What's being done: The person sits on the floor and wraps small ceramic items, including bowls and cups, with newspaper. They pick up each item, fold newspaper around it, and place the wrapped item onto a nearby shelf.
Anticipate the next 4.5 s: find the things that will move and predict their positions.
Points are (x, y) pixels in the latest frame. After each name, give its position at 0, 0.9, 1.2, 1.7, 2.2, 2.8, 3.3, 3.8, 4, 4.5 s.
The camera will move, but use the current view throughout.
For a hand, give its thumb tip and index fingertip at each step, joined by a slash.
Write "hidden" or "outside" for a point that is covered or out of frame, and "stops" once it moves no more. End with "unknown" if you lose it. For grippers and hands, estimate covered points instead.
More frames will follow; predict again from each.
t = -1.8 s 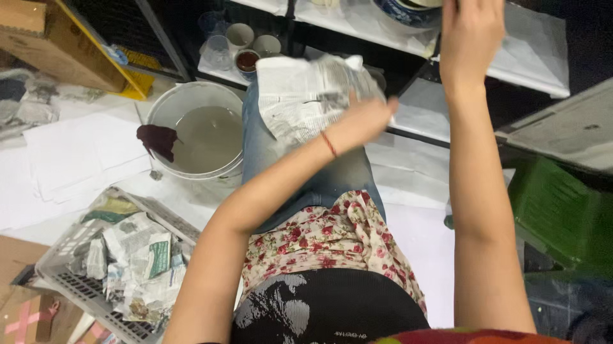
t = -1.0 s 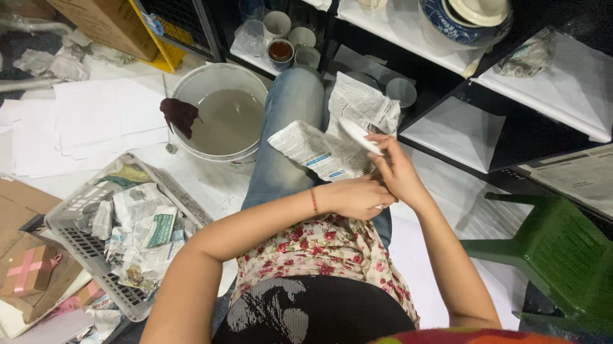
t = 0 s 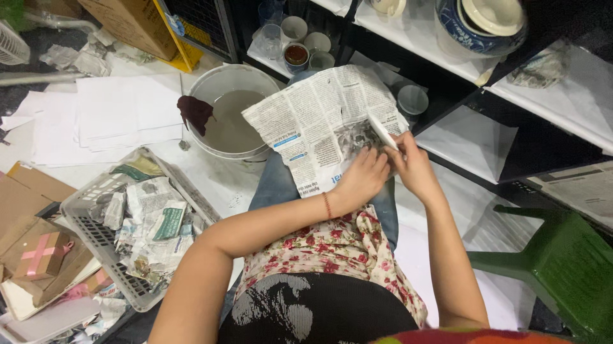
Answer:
black-and-white newspaper sheet: (321, 124) (357, 130) (349, 139) (358, 145) (354, 150) (358, 155) (369, 158) (356, 154) (346, 154) (344, 151)
small white saucer: (382, 133) (378, 149) (370, 147) (369, 145) (367, 145) hidden hidden hidden hidden hidden
left hand: (378, 177)/(381, 163) (370, 201)/(382, 193) (322, 127)/(305, 97) (329, 106)/(324, 95) (340, 111)/(325, 93) (392, 164)/(391, 154) (372, 179)/(381, 155) (365, 180)/(381, 161) (366, 182)/(379, 164) (359, 177)/(361, 158)
right hand: (388, 148)/(393, 142) (387, 171)/(388, 170) (376, 172)/(371, 165) (367, 176)/(367, 163) (366, 175)/(365, 162) (370, 177)/(376, 160) (412, 162)/(404, 157) (395, 144)/(390, 130) (376, 134)/(396, 114) (367, 162)/(360, 149)

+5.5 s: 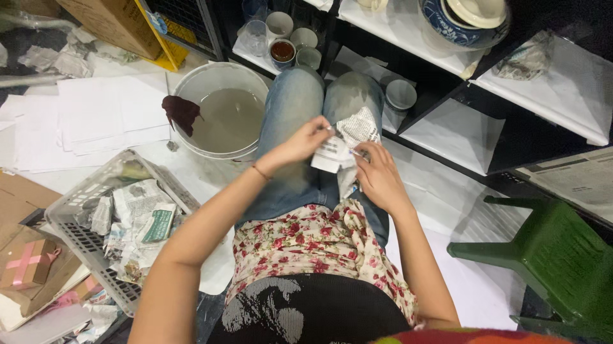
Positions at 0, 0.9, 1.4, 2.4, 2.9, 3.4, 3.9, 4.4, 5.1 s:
black-and-white newspaper sheet: (347, 148) (361, 145) (365, 162) (358, 145) (364, 144) (361, 141) (407, 135) (558, 62) (529, 62)
left hand: (331, 133)/(332, 136) (357, 162)/(356, 152) (362, 160)/(362, 127) (357, 144)/(365, 123) (357, 143)/(362, 132) (341, 157)/(361, 135) (396, 141)/(392, 132) (542, 66)/(542, 90) (514, 56)/(513, 60)
right hand: (357, 169)/(352, 156) (371, 121)/(371, 120) (368, 142)/(369, 134) (363, 137)/(373, 137) (370, 147)/(376, 139) (349, 169)/(355, 144) (407, 144)/(429, 125) (524, 111)/(559, 82) (531, 71)/(543, 45)

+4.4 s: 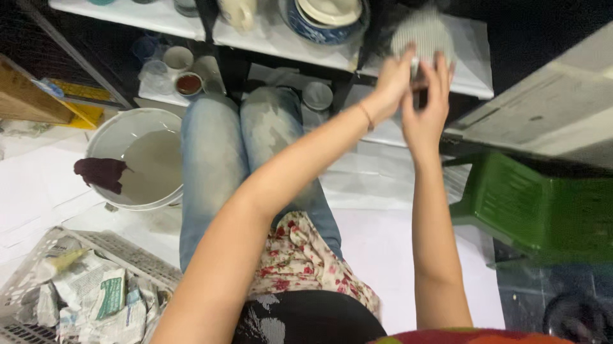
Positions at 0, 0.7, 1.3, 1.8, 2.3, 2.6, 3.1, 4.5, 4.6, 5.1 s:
black-and-white newspaper sheet: (421, 40) (404, 43) (394, 32) (393, 38) stops
green-printed newspaper sheet: hidden hidden hidden hidden hidden hidden hidden (32, 333) (24, 338) outside
left hand: (412, 46)/(421, 66) (393, 39)/(395, 42) (383, 51)/(395, 45) (394, 74)/(395, 58) (313, 165)/(317, 147) (265, 157)/(266, 137) (102, 234)/(90, 221) outside/(29, 340) outside/(20, 339) (45, 308)/(14, 281)
right hand: (405, 92)/(420, 61) (402, 53)/(401, 29) (399, 45)/(393, 17) (396, 61)/(405, 33) (327, 145)/(319, 140) (286, 154)/(279, 150) (124, 213)/(124, 213) outside/(15, 333) outside (49, 316)/outside

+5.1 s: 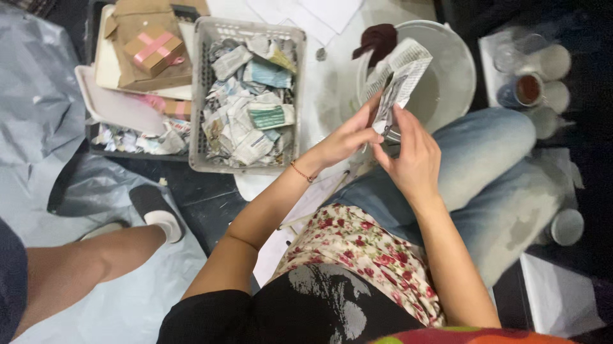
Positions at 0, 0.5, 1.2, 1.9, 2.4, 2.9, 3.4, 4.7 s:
green-printed newspaper sheet: (400, 81) (570, 162) (573, 241) outside (572, 266) (547, 234) (552, 234) (585, 260)
blue-and-white floral saucer: (555, 195) (555, 195) (555, 195) (568, 219) (578, 237) outside (590, 262) (585, 275)
left hand: (379, 135)/(387, 87) (531, 219)/(560, 143) (602, 224)/outside (566, 241)/(571, 231) (563, 247)/(566, 243) (563, 267)/(570, 257) (569, 207)/(609, 215) (531, 255)/(595, 223)
right hand: (376, 145)/(399, 106) (528, 203)/(541, 177) (587, 271)/(576, 254) (575, 231)/(573, 226) (590, 252)/(587, 247) outside (604, 299)/(608, 288) (601, 312)/(603, 300)

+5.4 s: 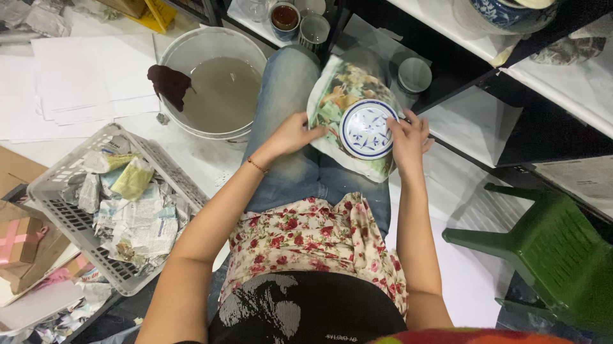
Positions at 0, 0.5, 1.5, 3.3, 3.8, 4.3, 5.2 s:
green-printed newspaper sheet: (347, 107) (355, 99) (354, 151) hidden hidden (390, 122) (356, 125)
blue-and-white floral saucer: (370, 129) (366, 126) (431, 115) hidden hidden hidden (386, 54)
left hand: (324, 132)/(323, 126) (340, 137)/(335, 120) (393, 109)/(379, 94) unknown
right hand: (390, 121)/(388, 127) (384, 114)/(382, 116) (458, 118)/(440, 122) (424, 98)/(421, 101) unknown

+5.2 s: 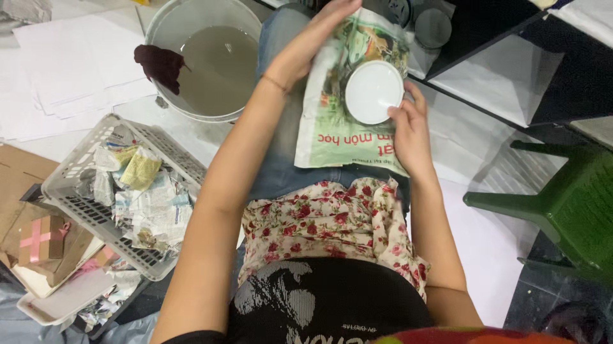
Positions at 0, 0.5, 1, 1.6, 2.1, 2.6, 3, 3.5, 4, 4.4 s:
green-printed newspaper sheet: (352, 100) (356, 96) (364, 85) (353, 112) (349, 99) (360, 96) (363, 110) (372, 96) stops
small white saucer: (374, 92) (366, 93) (354, 87) (354, 95) (356, 96) (355, 90) hidden hidden hidden hidden
left hand: (347, 9)/(361, 7) (348, 91)/(348, 72) (349, 94)/(333, 66) (344, 175)/(341, 117) (342, 148)/(357, 132) (339, 135)/(354, 121) (341, 135)/(349, 122) (348, 123)/(357, 112) (346, 124)/(363, 113) (352, 124)/(372, 108)
right hand: (394, 112)/(386, 109) (381, 114)/(385, 116) (402, 72)/(403, 73) (369, 136)/(354, 105) (378, 133)/(362, 106) (389, 91)/(401, 67) (385, 92)/(393, 80) (441, 44)/(421, 45) (422, 58)/(420, 42) (420, 52)/(420, 44)

